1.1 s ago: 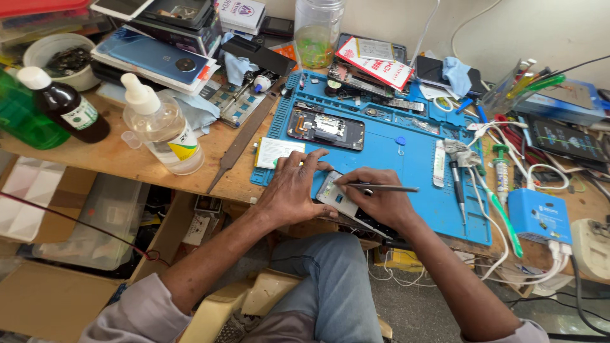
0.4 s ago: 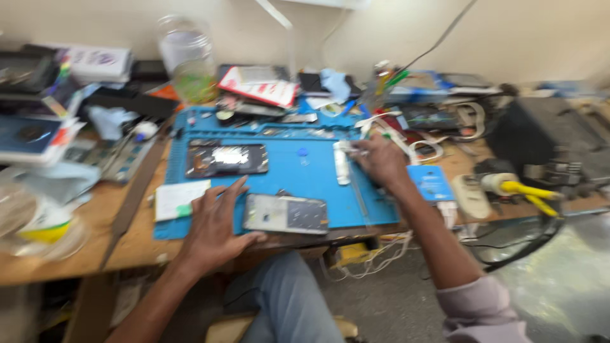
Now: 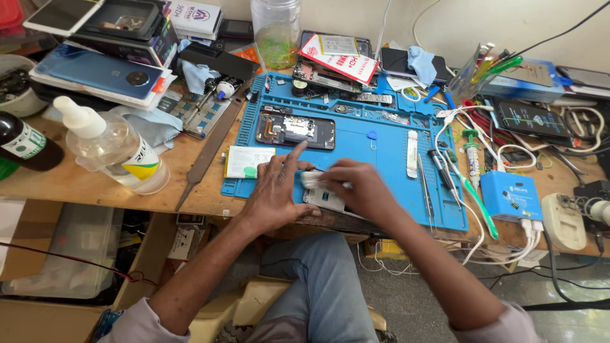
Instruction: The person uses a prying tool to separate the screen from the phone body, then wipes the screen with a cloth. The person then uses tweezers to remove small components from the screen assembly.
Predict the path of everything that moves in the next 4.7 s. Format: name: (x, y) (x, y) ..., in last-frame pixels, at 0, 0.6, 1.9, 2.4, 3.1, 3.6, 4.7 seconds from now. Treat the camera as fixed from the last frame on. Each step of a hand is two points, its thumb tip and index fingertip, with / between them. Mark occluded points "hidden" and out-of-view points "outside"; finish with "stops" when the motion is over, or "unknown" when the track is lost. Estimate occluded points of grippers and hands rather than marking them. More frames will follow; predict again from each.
phone screen assembly: (335, 200) (345, 201) (341, 205) (345, 207) (329, 201) (314, 180) (345, 198)
small white-grey cloth: (313, 179) (377, 175) (358, 195) (378, 199) (421, 239) (377, 180) (425, 199)
left hand: (319, 217)/(303, 141) (320, 220)/(311, 144) (317, 228)/(313, 154) (317, 229)/(316, 161) (286, 245)/(248, 187) (296, 221)/(260, 169) (327, 230)/(312, 179)
right hand: (330, 183)/(323, 175) (382, 180)/(377, 177) (382, 203)/(369, 193) (396, 221)/(384, 201) (432, 254)/(435, 238) (387, 180)/(383, 171) (432, 206)/(430, 194)

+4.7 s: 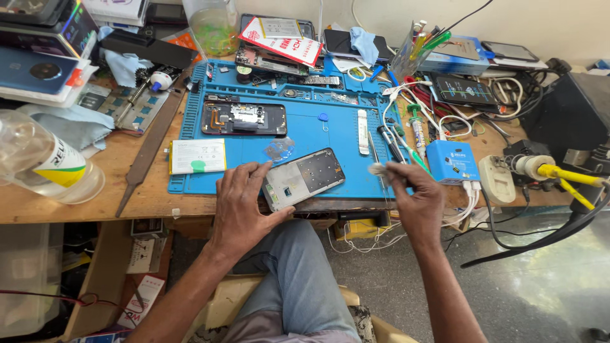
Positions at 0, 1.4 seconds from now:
small white-grey cloth: (378, 170) (351, 175)
left hand: (290, 213)/(267, 163) (305, 205)/(305, 172)
right hand: (385, 177)/(382, 165) (365, 177)/(357, 170)

